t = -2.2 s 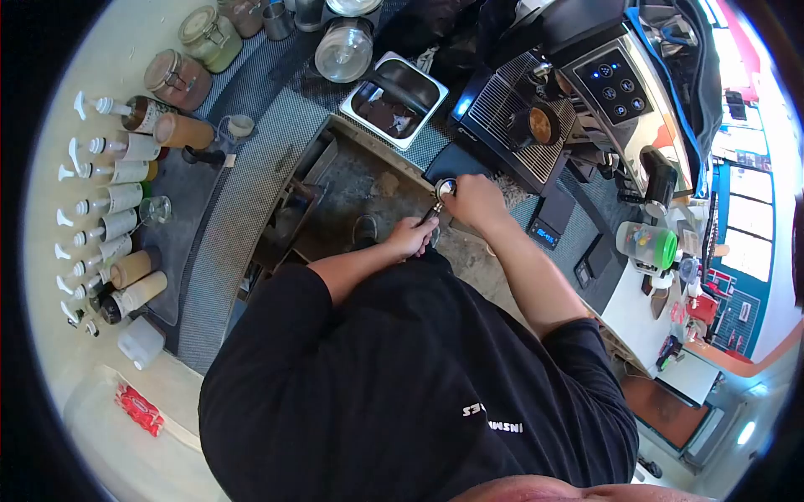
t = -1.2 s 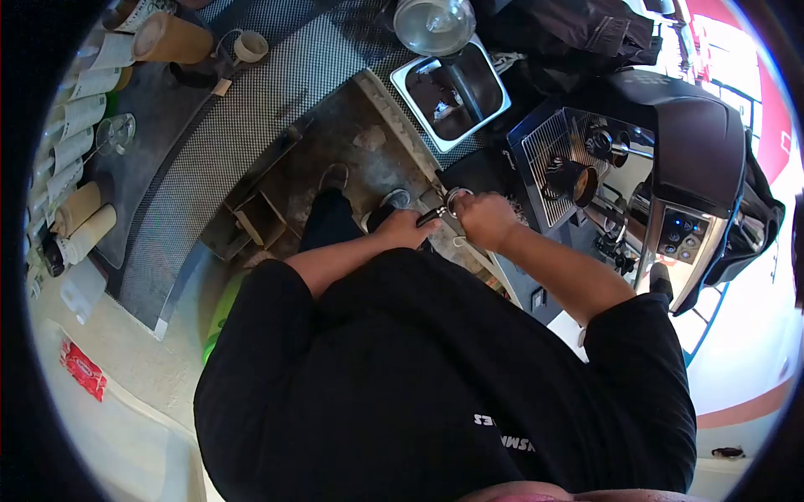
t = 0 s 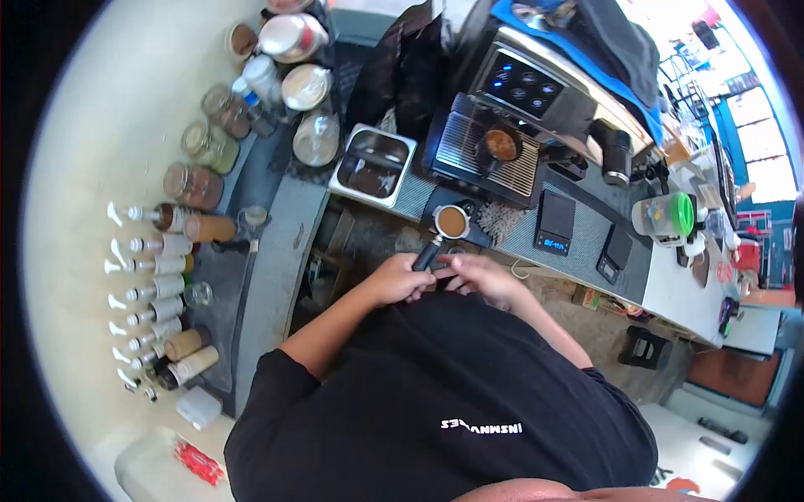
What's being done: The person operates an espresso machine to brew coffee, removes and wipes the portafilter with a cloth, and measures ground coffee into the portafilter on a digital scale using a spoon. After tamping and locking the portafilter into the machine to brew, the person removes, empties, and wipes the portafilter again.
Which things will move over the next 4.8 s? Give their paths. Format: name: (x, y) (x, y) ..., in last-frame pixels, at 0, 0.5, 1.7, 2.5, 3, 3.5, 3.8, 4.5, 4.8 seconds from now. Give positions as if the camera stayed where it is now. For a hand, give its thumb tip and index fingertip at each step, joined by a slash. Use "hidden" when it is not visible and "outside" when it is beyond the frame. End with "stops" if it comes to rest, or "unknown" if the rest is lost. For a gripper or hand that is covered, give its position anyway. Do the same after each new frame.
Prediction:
black-handled portafilter: (440, 236) (537, 174) (478, 140) (522, 158) (536, 171) stops
black digital scale with blue display: (554, 222) (554, 222) (554, 222) (554, 222) (554, 222) (566, 224) (563, 226) (492, 183) (495, 184)
left hand: (434, 278)/(429, 281) (474, 282)/(482, 275) (429, 294)/(434, 282) (425, 289)/(431, 279) (480, 186)/(472, 175) (489, 165)/(487, 168) (487, 156)/(487, 158) (499, 153)/(496, 154) (497, 158)/(494, 157)
right hand: (455, 256)/(442, 263) (525, 191)/(514, 196) (481, 126)/(473, 127) (511, 158)/(510, 161) (557, 198)/(566, 189) (546, 241)/(588, 233) (539, 254)/(586, 235) (466, 193)/(519, 178) (475, 196)/(522, 180)

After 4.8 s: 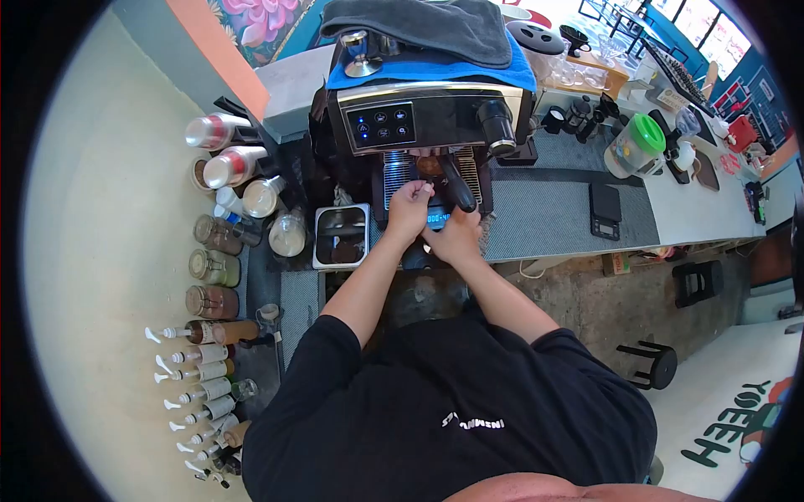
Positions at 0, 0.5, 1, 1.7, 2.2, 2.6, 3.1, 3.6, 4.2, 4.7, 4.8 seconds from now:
left hand: (428, 186)/(428, 185) (407, 218)/(405, 212) (375, 190)/(344, 173) (378, 137)/(331, 123) (391, 260)/(385, 248) (385, 326)/(398, 263) unknown
right hand: (426, 227)/(460, 192) (463, 216)/(474, 205) (473, 221)/(481, 210) (427, 255)/(425, 228) (432, 267)/(432, 255) (432, 280)/(431, 271) (441, 282)/(441, 278) (462, 257)/(459, 249) (475, 245)/(473, 238) (459, 264)/(457, 257) (457, 271)/(456, 263)

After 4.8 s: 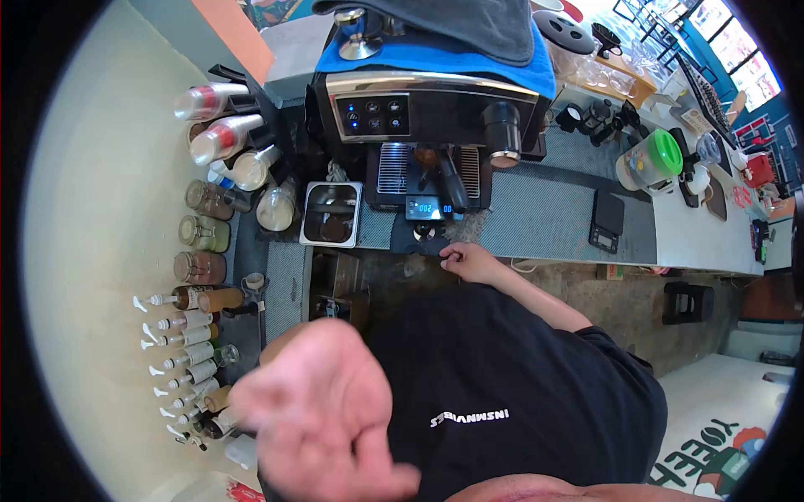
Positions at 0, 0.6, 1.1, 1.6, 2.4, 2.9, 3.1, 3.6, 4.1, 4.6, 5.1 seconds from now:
white paper tissues: hidden hidden hidden hidden (747, 161) (747, 161) (741, 154) (742, 180) (747, 170) (748, 162) (776, 225)
left hand: (389, 493)/(389, 472) (476, 298)/(472, 295) (641, 339)/(637, 334) (692, 341)/(688, 339) (745, 259)/(742, 259) (749, 235)/(745, 235) (747, 230)/(743, 230) (743, 220)/(740, 221) (742, 221)/(739, 222) (743, 218)/(740, 217) (775, 232)/(776, 226)
right hand: (444, 265)/(444, 255) (479, 294)/(485, 297) (611, 321)/(609, 319) (686, 346)/(685, 342) (741, 263)/(739, 259) (749, 167)/(749, 161) (745, 157)/(744, 154) (748, 171)/(745, 169) (750, 173)/(749, 163) (753, 160)/(751, 156) (779, 228)/(781, 220)

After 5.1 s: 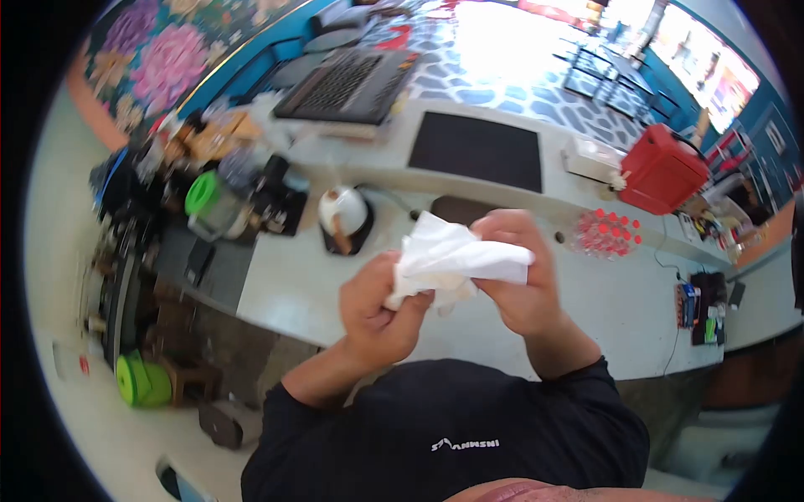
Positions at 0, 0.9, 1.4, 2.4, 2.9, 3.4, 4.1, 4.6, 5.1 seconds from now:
white paper tissues: (452, 260) (166, 466) (111, 403) (70, 329) (66, 316) (61, 239) (64, 265) hidden hidden
left hand: (430, 291)/(424, 262) (171, 471)/(159, 478) (106, 427)/(91, 412) (60, 343)/(54, 337) (56, 324)/(51, 311) (79, 264)/(79, 257) (94, 262)/(96, 259) stops
right hand: (471, 271)/(475, 232) (164, 472)/(150, 460) unknown

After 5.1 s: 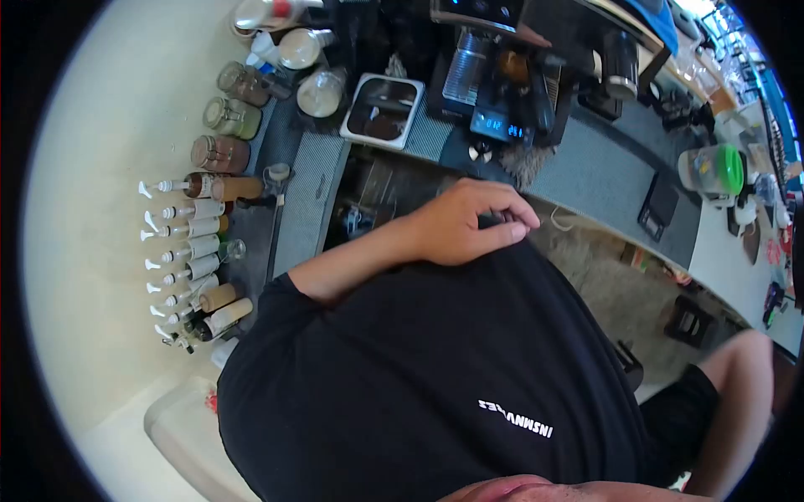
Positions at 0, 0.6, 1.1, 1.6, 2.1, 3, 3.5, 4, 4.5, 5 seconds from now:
white paper tissues: hidden hidden hidden (477, 412) (510, 425) (528, 175) (461, 399) (724, 452) (614, 431) (350, 404)
left hand: (520, 231)/(531, 222) (540, 222)/(548, 216) (525, 211)/(529, 206) (499, 195)/(509, 192) (521, 187)/(534, 179) (501, 206)/(515, 185) (390, 209)/(414, 127) (418, 178)/(450, 146) (448, 180)/(479, 160) (439, 171)/(469, 160)

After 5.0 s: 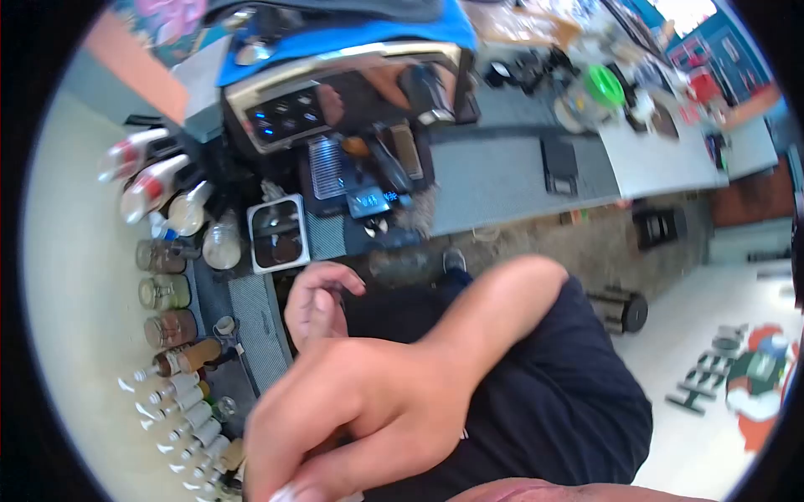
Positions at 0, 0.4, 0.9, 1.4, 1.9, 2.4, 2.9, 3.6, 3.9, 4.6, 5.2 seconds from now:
white paper tissues: (286, 494) hidden hidden hidden (516, 501) (666, 417) (503, 452) (438, 276) (411, 265) (370, 279) (401, 273)
left hand: (319, 297)/(342, 269) (317, 298)/(341, 273) (339, 302)/(363, 280) (335, 296)/(359, 283) (348, 306)/(372, 283) (364, 301)/(385, 282) (281, 162)/(233, 150) (287, 129)/(224, 136) (355, 236)/(345, 213) (363, 283)/(366, 259) (398, 272)/(396, 267)
right hand: outside/(276, 497) outside (401, 469)/(376, 486) (427, 446)/(417, 469) (645, 447)/(657, 475) (668, 446)/(673, 457) (530, 463)/(549, 478) (452, 277)/(450, 275) (425, 255)/(425, 245) (377, 271)/(371, 259) (409, 265)/(405, 259)

